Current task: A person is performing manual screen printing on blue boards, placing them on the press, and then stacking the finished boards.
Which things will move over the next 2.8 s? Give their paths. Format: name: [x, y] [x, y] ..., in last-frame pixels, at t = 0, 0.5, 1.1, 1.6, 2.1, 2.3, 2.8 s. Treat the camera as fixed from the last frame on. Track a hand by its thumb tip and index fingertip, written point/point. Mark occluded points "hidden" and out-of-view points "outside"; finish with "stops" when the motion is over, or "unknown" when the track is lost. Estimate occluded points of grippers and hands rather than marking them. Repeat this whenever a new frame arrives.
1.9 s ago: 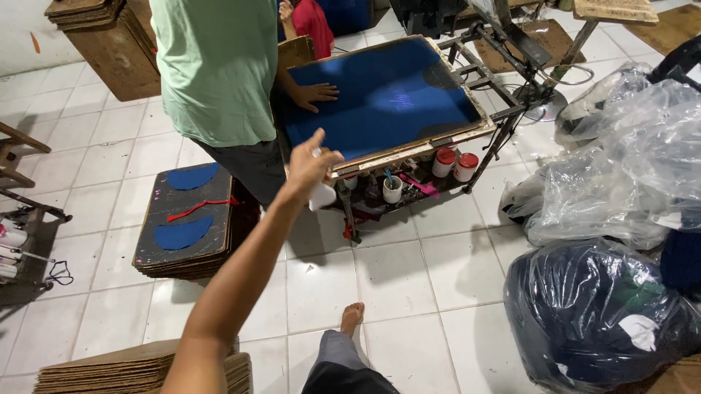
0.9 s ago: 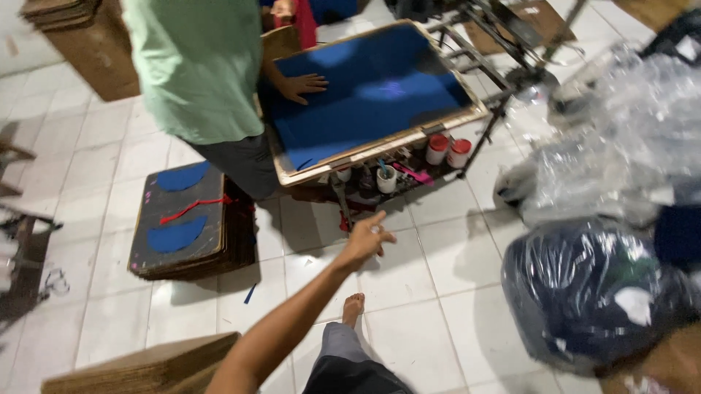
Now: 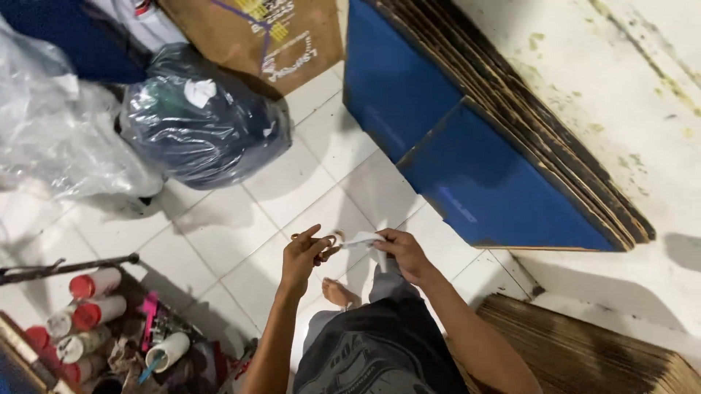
orange fabric strip with white cloth end: [344, 245] [381, 222] [354, 217] [327, 200] [312, 202] [310, 201] [306, 211]
left hand: [326, 242]/[318, 227] [359, 225]/[353, 213] [325, 235]/[321, 228] [318, 250]/[311, 249] [314, 270]/[309, 269] [312, 268]/[310, 267] [310, 276]/[309, 276]
right hand: [373, 242]/[369, 237] [411, 216]/[405, 213] [382, 196]/[372, 194] [322, 155]/[320, 151] [306, 154]/[302, 148] [306, 147]/[303, 139] [296, 157]/[295, 156]

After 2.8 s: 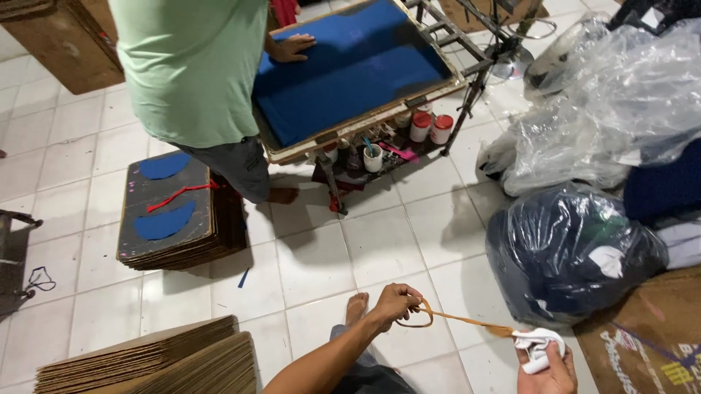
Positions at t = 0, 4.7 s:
orange fabric strip with white cloth end: [487, 326] [468, 301]
left hand: [420, 300]/[421, 300] [400, 300]/[402, 299]

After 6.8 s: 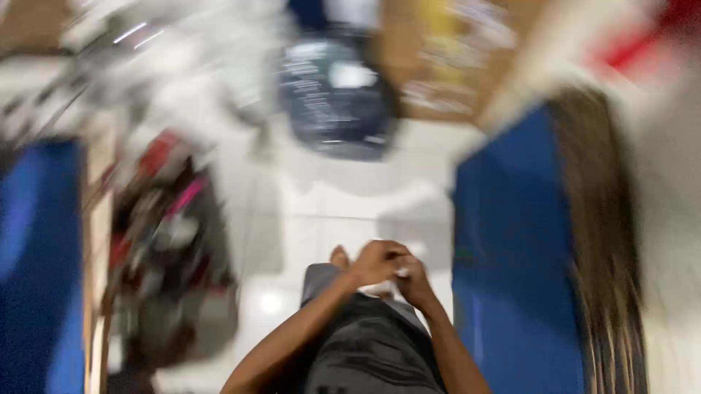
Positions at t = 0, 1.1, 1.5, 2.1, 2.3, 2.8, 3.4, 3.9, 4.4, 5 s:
orange fabric strip with white cloth end: [399, 269] [286, 179] [344, 166] [345, 172] [348, 168] [360, 165] [360, 167] [401, 152] [587, 217] [604, 125]
left hand: [400, 259]/[402, 257] [272, 215]/[272, 217] [283, 198]/[285, 198] [337, 185]/[344, 181] [331, 182]/[341, 177] [280, 183]/[290, 182] [289, 182]/[291, 181] [396, 185]/[411, 180] [467, 110]/[472, 113] [571, 162]/[549, 179]
right hand: [391, 271]/[395, 253] [336, 170]/[329, 173] [356, 152]/[355, 150] [346, 166]/[349, 168] [343, 166]/[352, 167] [352, 167]/[359, 166] [356, 171]/[365, 169] [404, 159]/[412, 153] [567, 249]/[579, 243] [564, 166]/[567, 155]

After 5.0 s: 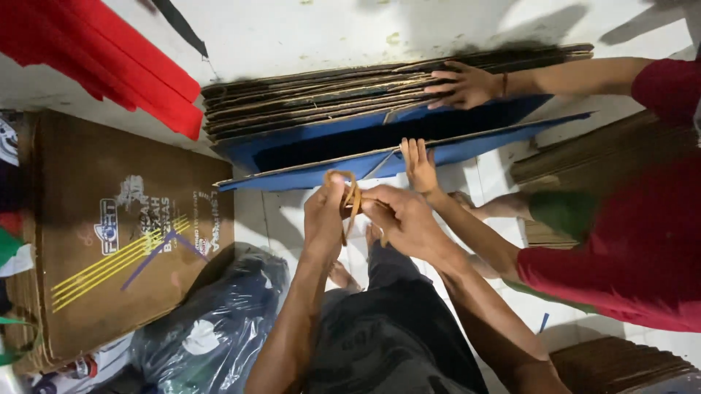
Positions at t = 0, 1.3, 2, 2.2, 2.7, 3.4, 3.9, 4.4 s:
orange fabric strip with white cloth end: [349, 197] [405, 108] [441, 95] [449, 84] [456, 50] [456, 50] hidden hidden
left hand: [342, 178]/[358, 192] [360, 84]/[355, 83] [358, 95]/[356, 97] [350, 81]/[346, 87] [348, 96]/[345, 90] [309, 312]/[304, 309] [358, 363]/[357, 362] [466, 307]/[464, 302]
right hand: [367, 202]/[355, 200] [461, 72]/[454, 82] [508, 68]/[510, 68] [473, 59]/[475, 57] [410, 129]/[420, 106] [339, 233]/[331, 225] [332, 288]/[323, 286] [345, 294]/[340, 295]

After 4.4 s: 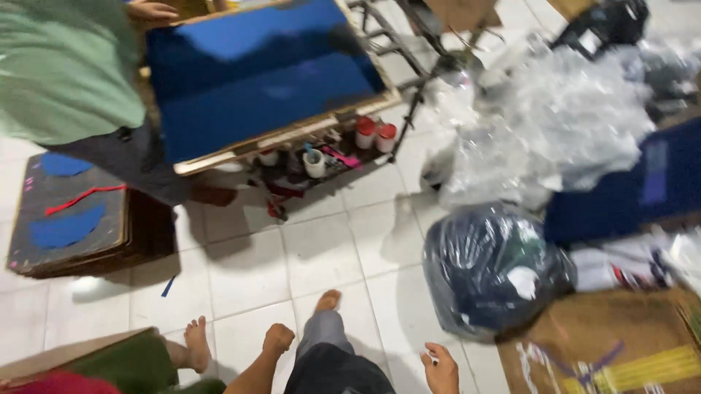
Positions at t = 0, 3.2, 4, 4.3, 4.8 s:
black fabric strip with pale end: hidden [341, 220] [257, 236] [234, 245] [191, 174]
left hand: [289, 337]/[290, 342] [326, 200]/[328, 200] [264, 229]/[267, 244] [234, 219]/[237, 225] [186, 157]/[184, 160]
right hand: [424, 352]/[425, 345] [304, 274]/[342, 264] [249, 258]/[245, 247] [237, 285]/[246, 266] [283, 259]/[294, 252]

